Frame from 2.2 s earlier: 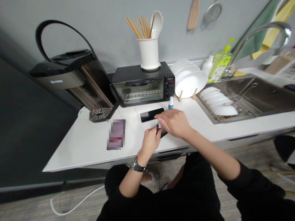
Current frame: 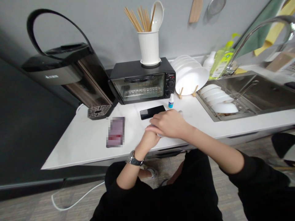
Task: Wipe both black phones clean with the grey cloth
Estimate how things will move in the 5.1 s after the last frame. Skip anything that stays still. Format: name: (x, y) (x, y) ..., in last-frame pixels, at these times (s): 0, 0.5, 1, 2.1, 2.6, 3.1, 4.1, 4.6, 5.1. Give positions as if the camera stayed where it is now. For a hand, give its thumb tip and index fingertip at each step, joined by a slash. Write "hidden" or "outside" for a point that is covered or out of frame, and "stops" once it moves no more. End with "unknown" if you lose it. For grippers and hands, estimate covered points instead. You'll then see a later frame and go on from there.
grey cloth: (159, 134) (158, 131) (157, 128) (157, 127) (152, 130) (153, 128) (173, 126) (167, 122) (158, 132)
black-edged phone case with grey back: hidden (172, 122) (166, 130) (163, 133) hidden hidden (166, 128) (164, 128) (170, 125)
right hand: (145, 129)/(157, 124) (144, 128)/(155, 121) (147, 122)/(153, 120) (148, 123)/(155, 122) (149, 122)/(155, 122) (153, 121)/(160, 123) (157, 128)/(155, 125) (157, 131)/(159, 120) (156, 139)/(158, 123)

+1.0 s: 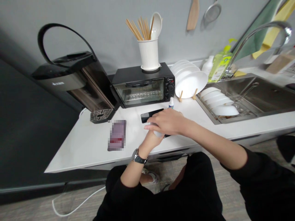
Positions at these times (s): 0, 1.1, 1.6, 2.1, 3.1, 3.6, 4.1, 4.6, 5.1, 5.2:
grey cloth: (157, 131) (157, 130) (152, 133) (154, 131) (174, 128) (168, 124) (158, 135) (166, 131) (158, 138) (170, 127)
black-edged phone case with grey back: (167, 133) (163, 136) hidden hidden (167, 131) (164, 131) (170, 127) (167, 130) (172, 128) (166, 131)
left hand: (162, 130)/(166, 125) (161, 132)/(163, 133) unknown
right hand: (147, 125)/(153, 123) (148, 126)/(155, 125) (149, 125)/(155, 125) (153, 124)/(161, 126) (157, 131)/(156, 128) (158, 134)/(160, 123) (157, 142)/(159, 126) (161, 132)/(163, 123) (161, 132)/(160, 129) (168, 125)/(166, 125)

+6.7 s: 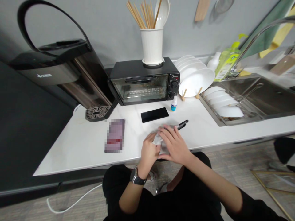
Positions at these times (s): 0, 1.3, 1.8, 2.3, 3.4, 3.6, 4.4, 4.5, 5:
grey cloth: (158, 139) (176, 128) (163, 142) (161, 137) (179, 124) (177, 123) (177, 124) (162, 139) (159, 137)
black-edged phone case with grey back: (176, 129) (170, 132) (176, 129) (175, 128) (171, 131) (171, 131) (171, 131) (175, 128) (175, 129)
right hand: (163, 144)/(164, 124) (167, 136)/(169, 124) (164, 145)/(166, 125) (162, 148)/(165, 125) (166, 141)/(171, 120) (166, 141)/(172, 120) (166, 141)/(171, 122) (162, 147)/(163, 126) (156, 154)/(156, 132)

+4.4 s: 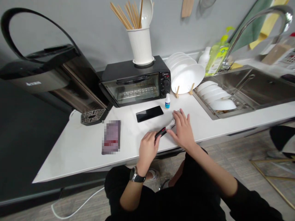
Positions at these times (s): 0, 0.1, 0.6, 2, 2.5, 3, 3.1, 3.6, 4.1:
grey cloth: (170, 122) (156, 138) (153, 136) (158, 126) (160, 131) (161, 128) (173, 113) (172, 120) (174, 122)
black-edged phone case with grey back: (165, 130) (169, 126) (169, 127) hidden hidden hidden (166, 128) (164, 129) (160, 133)
right hand: (160, 140)/(164, 120) (157, 145)/(157, 125) (150, 153)/(150, 131) (159, 129)/(156, 127) (164, 123)/(156, 115) (165, 123)/(162, 121) (176, 114)/(171, 116) (162, 132)/(160, 121) (163, 133)/(163, 122)

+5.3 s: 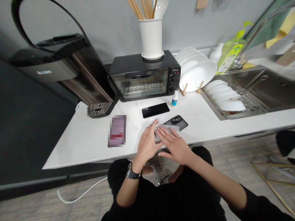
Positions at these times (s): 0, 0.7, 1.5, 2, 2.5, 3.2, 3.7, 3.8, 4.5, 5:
grey cloth: (165, 131) (163, 134) (169, 129) (170, 127) (165, 133) (161, 136) (175, 123) (185, 120) (162, 132) (174, 124)
black-edged phone case with grey back: (174, 125) (175, 125) (173, 129) (175, 127) (177, 126) (176, 127) (169, 131) (172, 129) (177, 127) (169, 131)
right hand: (163, 144)/(163, 124) (163, 146)/(163, 126) (167, 143)/(169, 124) (167, 139)/(171, 120) (166, 146)/(168, 123) (161, 146)/(164, 124) (171, 136)/(178, 117) (175, 131)/(184, 114) (164, 140)/(164, 124) (169, 135)/(172, 119)

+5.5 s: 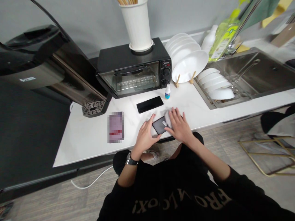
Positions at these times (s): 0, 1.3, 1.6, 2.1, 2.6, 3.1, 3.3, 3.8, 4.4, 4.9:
grey cloth: (168, 117) (166, 116) (170, 107) (167, 109) (157, 123) (169, 113) (164, 118) (170, 118) hidden hidden
black-edged phone case with grey back: (163, 125) (164, 116) (163, 116) (161, 120) (167, 119) (165, 122) (164, 120) (164, 121) (163, 117) (154, 115)
glossy black phone: (150, 104) (150, 104) (150, 104) (150, 104) (150, 104) (150, 104) (150, 104) (150, 104) (149, 106) (134, 119)
left hand: (160, 134)/(154, 114) (154, 123)/(154, 121) (162, 128)/(156, 116) (160, 129)/(154, 113) (162, 130)/(155, 114) (164, 130)/(155, 114) (163, 130)/(156, 114) (162, 131)/(157, 114) (147, 115)/(145, 106) (132, 128)/(132, 126)
right hand: (163, 131)/(167, 113) (174, 116)/(171, 114) (173, 112)/(170, 111) (168, 121)/(164, 115) (162, 131)/(159, 122) (164, 129)/(163, 119) (163, 131)/(162, 120) (177, 117)/(173, 115) (171, 122)/(168, 120) (162, 118)/(158, 120)

